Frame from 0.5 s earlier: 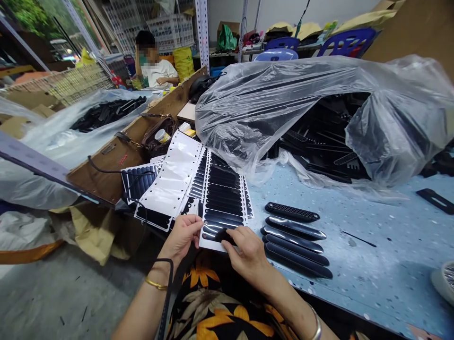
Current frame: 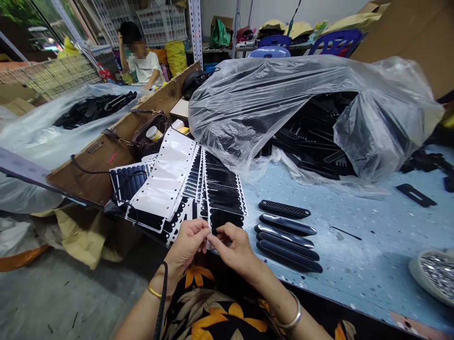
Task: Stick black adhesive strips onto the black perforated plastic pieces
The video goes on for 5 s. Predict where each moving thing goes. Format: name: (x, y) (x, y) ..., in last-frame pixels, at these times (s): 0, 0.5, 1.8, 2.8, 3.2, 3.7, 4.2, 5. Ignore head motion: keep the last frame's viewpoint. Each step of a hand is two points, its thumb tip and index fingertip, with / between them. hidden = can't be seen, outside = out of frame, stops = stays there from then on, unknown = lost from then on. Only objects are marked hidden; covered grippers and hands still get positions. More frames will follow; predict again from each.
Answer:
white sheet of black adhesive strips: (223, 195) (215, 200) (201, 199) stops
black adhesive strip: (212, 240) (238, 253) (305, 215) (281, 208) stops
left hand: (216, 228)/(209, 237) (196, 227)/(195, 232) (320, 219)/(299, 208) (263, 208)/(267, 204) (264, 208)/(267, 204) (265, 208)/(267, 203) (266, 207)/(268, 203) (267, 202)/(266, 199)
right hand: (209, 233)/(213, 237) (252, 252)/(251, 268) (324, 227)/(314, 224) (300, 211)/(293, 213) (299, 211)/(293, 215) (295, 212)/(291, 216) stops

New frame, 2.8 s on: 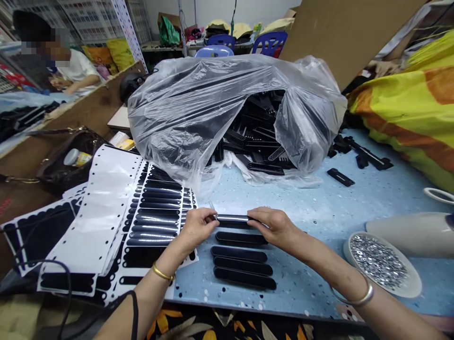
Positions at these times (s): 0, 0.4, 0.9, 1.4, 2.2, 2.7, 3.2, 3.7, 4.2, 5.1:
black perforated plastic piece: (233, 224) (233, 224) (233, 224) (233, 224) (233, 224) (233, 224) (233, 224) (233, 224) (237, 224) (239, 236)
black perforated plastic piece: (241, 239) (241, 239) (241, 239) (241, 239) (241, 239) (241, 239) (241, 239) (241, 239) (241, 239) (240, 249)
black adhesive strip: (233, 219) (231, 218) (231, 219) (231, 219) (232, 219) (232, 219) (232, 220) (239, 220) (236, 220) (241, 238)
left hand: (217, 222)/(220, 216) (217, 222)/(220, 216) (218, 222)/(220, 216) (218, 222)/(220, 216) (217, 217)/(218, 212) (219, 214)/(219, 220) (219, 214)/(218, 221) (219, 215)/(218, 221) (218, 215)/(218, 222) (211, 279)/(224, 229)
right hand: (249, 220)/(244, 222) (248, 220)/(244, 223) (246, 220)/(244, 224) (247, 220)/(246, 226) (246, 220)/(245, 225) (246, 221)/(245, 226) (246, 222)/(241, 219) (262, 214)/(256, 208) (256, 219)/(255, 224) (261, 297)/(260, 244)

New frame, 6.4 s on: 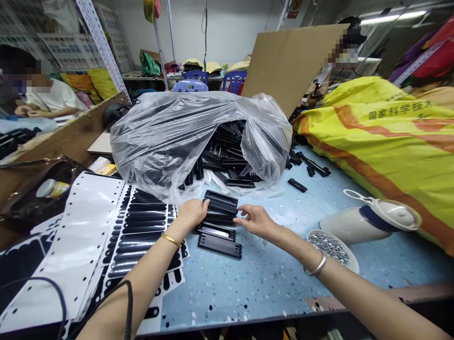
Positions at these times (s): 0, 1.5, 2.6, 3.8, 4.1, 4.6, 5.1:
stack of black perforated plastic pieces: (219, 215) (218, 228) (217, 224) (222, 242) (224, 250) (220, 249) (220, 249)
black perforated plastic piece: (219, 246) (219, 246) (227, 263) (223, 258) (225, 268) (221, 272) (221, 272)
black perforated plastic piece: hidden hidden (218, 247) (223, 251) (224, 259) (220, 260) (220, 260)
left hand: (209, 200)/(200, 209) (205, 226)/(202, 220) (197, 249)/(201, 246) (201, 225)/(205, 218) (200, 235)/(207, 229) (131, 291)/(135, 276) (104, 330)/(106, 309)
right hand: (233, 219)/(236, 213) (233, 232)/(231, 216) (245, 277)/(242, 263) (239, 225)/(229, 223) (241, 231)/(231, 229) (224, 268)/(221, 264) (148, 320)/(149, 320)

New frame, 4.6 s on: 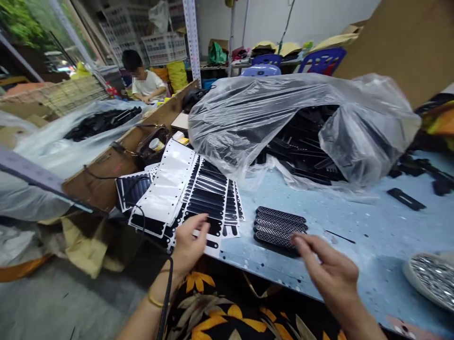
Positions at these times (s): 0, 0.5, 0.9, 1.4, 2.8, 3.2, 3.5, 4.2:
black perforated plastic piece: (277, 243) (277, 243) (277, 243) (277, 243) (277, 243) (277, 243) (277, 243) (278, 254)
black adhesive strip: (207, 243) (207, 243) (207, 243) (205, 242) (289, 284) (292, 279) (286, 271) (299, 253)
left hand: (207, 223)/(209, 216) (187, 240)/(183, 231) (187, 242)/(184, 235) (192, 238)/(193, 244) (278, 269)/(261, 270) (285, 263)/(269, 266) (277, 256)/(265, 258) (254, 246)/(258, 244)
right hand: (293, 238)/(288, 235) (209, 252)/(210, 252) (210, 252)/(211, 257) (212, 246)/(211, 244) (320, 299)/(309, 280) (310, 289)/(299, 284) (308, 284)/(295, 276) (317, 264)/(310, 261)

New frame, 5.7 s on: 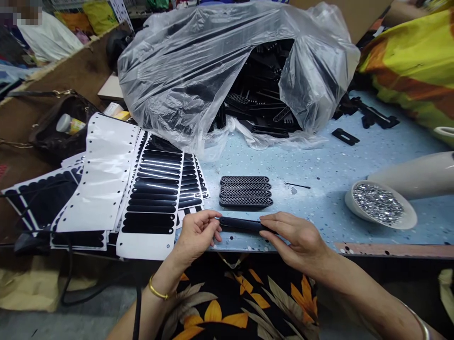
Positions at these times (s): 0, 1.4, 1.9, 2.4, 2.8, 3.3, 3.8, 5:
black adhesive strip: (240, 224) (240, 224) (242, 226) (243, 226) (248, 225) (246, 224) (245, 225) (249, 227)
left hand: (224, 222)/(223, 217) (225, 210)/(224, 217) (229, 216)/(227, 222) (230, 217)/(226, 222) (230, 216)/(226, 222) (226, 218)/(227, 226) (226, 219)/(228, 225) (226, 218)/(231, 219)
right hand: (264, 228)/(255, 226) (264, 228)/(257, 232) (264, 231)/(256, 226) (268, 231)/(257, 223) (280, 235)/(279, 223) (269, 215)/(275, 236) (266, 221)/(268, 226) (263, 211)/(261, 222)

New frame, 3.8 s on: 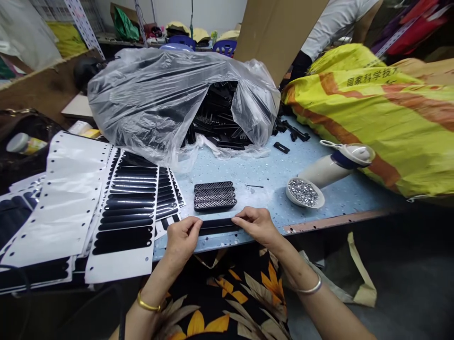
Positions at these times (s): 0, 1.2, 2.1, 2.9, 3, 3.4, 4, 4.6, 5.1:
white sheet of black adhesive strips: (128, 211) (128, 211) (136, 212) (139, 206) (141, 211) (138, 212) stops
black adhesive strip: hidden (119, 253) (119, 253) (123, 256) (128, 255) (217, 220) (221, 251) (220, 228) (241, 198)
left hand: (200, 220)/(203, 226) (200, 219)/(205, 220) (102, 274)/(117, 260) (110, 265)/(115, 268) (109, 266)/(114, 269) (96, 270)/(90, 270) (197, 232)/(191, 239) (204, 219)/(199, 225) (192, 207)/(190, 206)
right hand: (233, 216)/(236, 222) (229, 208)/(230, 218) (134, 258)/(132, 255) (120, 254)/(124, 257) (130, 245)/(137, 246) (234, 217)/(234, 214) (256, 259)/(248, 251) (239, 234)/(226, 228) (249, 204)/(243, 201)

